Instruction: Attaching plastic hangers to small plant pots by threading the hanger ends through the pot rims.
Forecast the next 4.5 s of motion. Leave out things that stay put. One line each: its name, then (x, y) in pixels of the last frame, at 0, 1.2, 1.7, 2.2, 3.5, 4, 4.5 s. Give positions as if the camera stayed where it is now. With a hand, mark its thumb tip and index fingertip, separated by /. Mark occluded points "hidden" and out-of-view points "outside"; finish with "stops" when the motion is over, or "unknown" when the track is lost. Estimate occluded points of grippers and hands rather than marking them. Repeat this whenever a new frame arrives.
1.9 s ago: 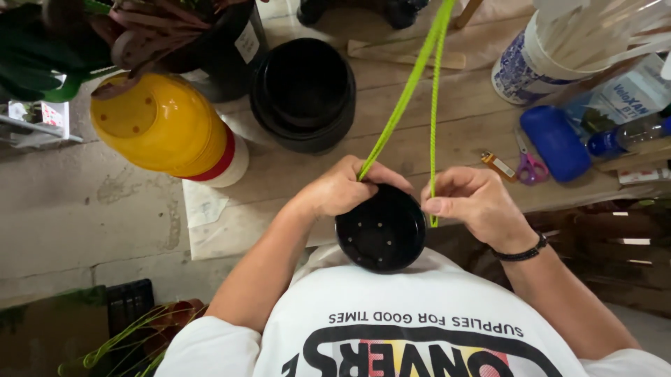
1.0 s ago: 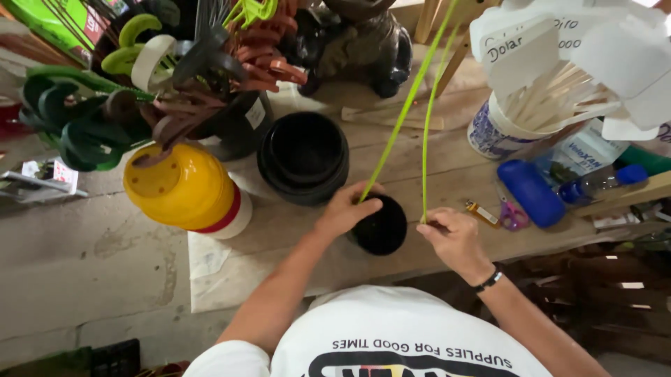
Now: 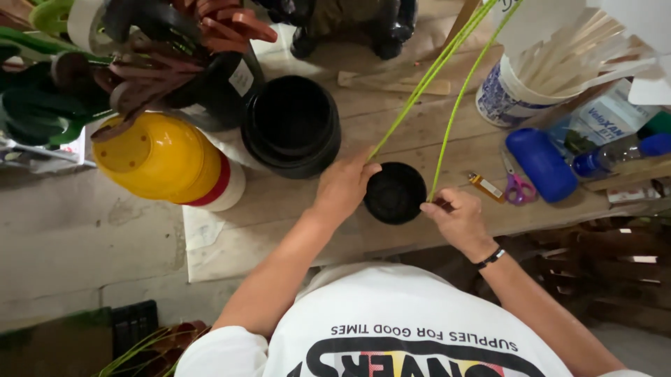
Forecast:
small black plastic pot: (395, 193) (395, 193) (380, 187) (384, 188) (385, 186) (393, 183) (390, 179)
lime green plastic hanger: (446, 58) (396, 101) (418, 97) (421, 99) (450, 100) (404, 51) (462, 35)
left hand: (380, 165)/(371, 151) (378, 181)/(386, 178) (388, 175)/(393, 162) (378, 189)/(388, 162) (385, 187)/(394, 161) (375, 176)/(384, 162) (357, 194)/(365, 189)
right hand: (422, 206)/(434, 203) (427, 228)/(420, 219) (424, 246)/(417, 230) (406, 192)/(413, 185) (410, 165)/(412, 163) (406, 167)/(417, 164) (414, 170)/(424, 163)

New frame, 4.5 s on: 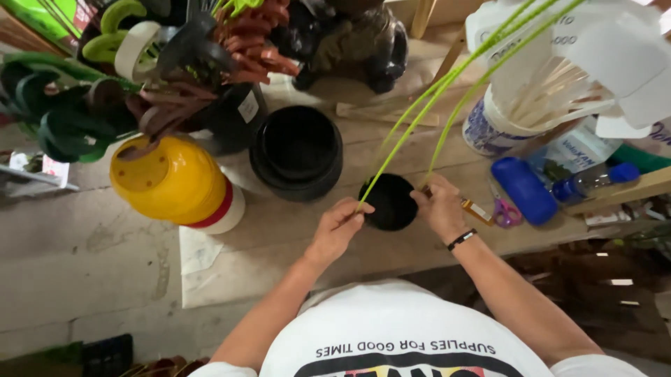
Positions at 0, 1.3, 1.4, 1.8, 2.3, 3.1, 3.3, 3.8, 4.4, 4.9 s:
lime green plastic hanger: (456, 73) (402, 117) (404, 117) (393, 116) (367, 118) (335, 115) (343, 112) (346, 114) (330, 127) (335, 100)
left hand: (363, 216)/(370, 210) (372, 212)/(375, 205) (371, 212)/(375, 207) (368, 213)/(374, 211) (359, 216)/(367, 215) (363, 223)/(361, 227) (365, 221)/(364, 223) (365, 220)/(367, 223) (368, 221)/(372, 222) (361, 213)/(361, 209)
right hand: (412, 194)/(421, 187) (413, 202)/(415, 194) (412, 203)/(417, 195) (413, 200)/(415, 193) (414, 199)/(414, 189) (413, 197)/(410, 185) (411, 195)/(409, 184) (413, 196)/(411, 181) (411, 193)/(407, 188) (406, 193)/(404, 198)

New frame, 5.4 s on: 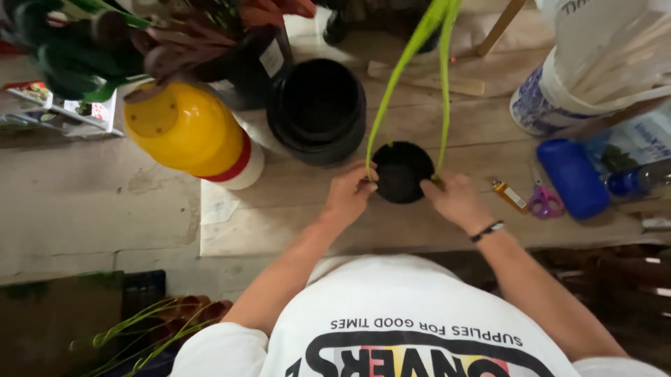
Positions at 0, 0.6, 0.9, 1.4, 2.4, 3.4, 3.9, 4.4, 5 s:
small black plastic pot: (403, 172) (417, 173) (418, 174) (415, 175) (422, 171) (413, 217) (307, 284) (186, 341) (175, 271)
lime green plastic hanger: (419, 37) (488, 36) (502, 38) (475, 34) (501, 29) (384, 96) outside outside (88, 303)
left hand: (376, 182)/(377, 177) (386, 182)/(388, 173) (387, 183)/(386, 174) (383, 175)/(382, 168) (381, 183)/(377, 162) (256, 238)/(200, 128) outside outside (74, 301)/(71, 298)
right hand: (426, 184)/(436, 188) (408, 147)/(413, 138) (418, 141)/(420, 138) (418, 153)/(421, 142) (484, 138)/(481, 133) (409, 246)/(408, 242) (302, 321)/(284, 313) (223, 309)/(212, 308) (206, 242)/(207, 235)

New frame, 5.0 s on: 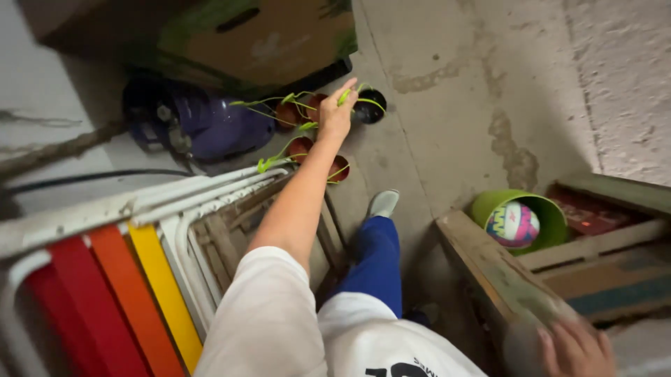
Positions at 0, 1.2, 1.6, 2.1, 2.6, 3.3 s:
small black plastic pot: (369, 106) (349, 105) stops
lime green plastic hanger: (348, 97) (333, 67) (346, 90) stops
left hand: (354, 93)/(353, 80) (333, 68)/(318, 43) (432, 217)/(450, 201) outside outside unknown

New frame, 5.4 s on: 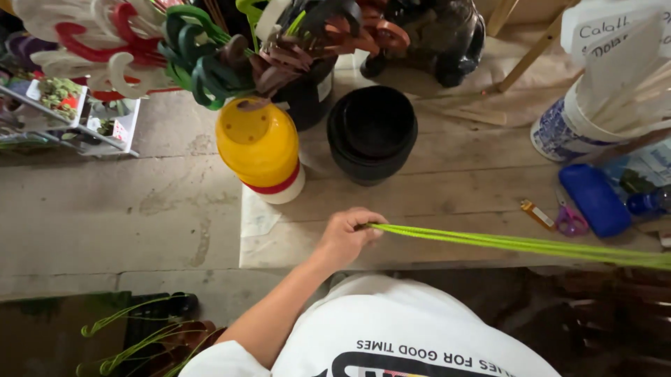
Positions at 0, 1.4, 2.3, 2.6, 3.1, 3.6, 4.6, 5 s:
small black plastic pot: (377, 123) (453, 114) (461, 190) stops
lime green plastic hanger: (535, 246) (616, 187) outside (570, 158) (468, 128) (481, 118) (473, 75) (463, 113)
left hand: (381, 232)/(384, 220) (399, 171)/(426, 168) (464, 244)/(475, 226) (475, 263)/(478, 258) (463, 211)/(467, 201) (469, 213)/(475, 204) (441, 215)/(449, 214) (453, 210)/(461, 210)
right hand: outside (532, 219)/(522, 233) (577, 211)/(549, 216) (525, 201)/(512, 174) (451, 251)/(450, 232) (453, 244)/(457, 233) (465, 249)/(468, 243) (454, 258)/(451, 247)

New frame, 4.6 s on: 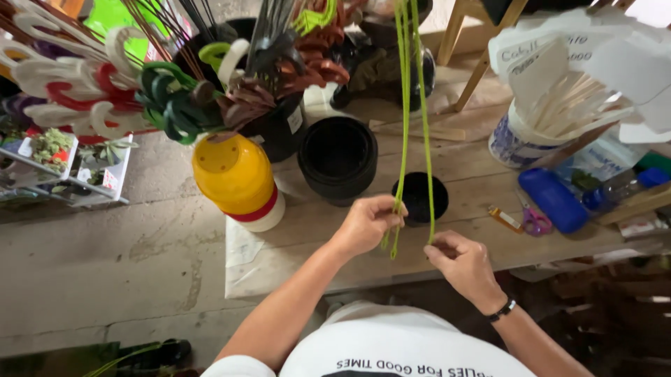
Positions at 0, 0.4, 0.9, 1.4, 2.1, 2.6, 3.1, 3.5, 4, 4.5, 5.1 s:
lime green plastic hanger: (410, 94) (405, 126) (411, 137) (437, 136) (452, 131) (454, 124) (528, 226) (504, 272) (525, 262) (524, 264) (514, 262)
left hand: (400, 218)/(406, 216) (409, 211)/(414, 210) (422, 220)/(428, 217) (420, 212)/(430, 210) (407, 203)/(420, 205) (420, 209)/(425, 202) (398, 208)/(411, 203) (403, 210)/(413, 200) stops
right hand: (427, 248)/(429, 242) (416, 256)/(413, 246) (410, 251)/(413, 235) (426, 243)/(427, 237) (437, 232)/(437, 228) (451, 184)/(451, 179) (441, 167)/(435, 167) (439, 166)/(430, 165) (434, 171)/(428, 172) (433, 167)/(427, 170) (429, 168)/(423, 172)

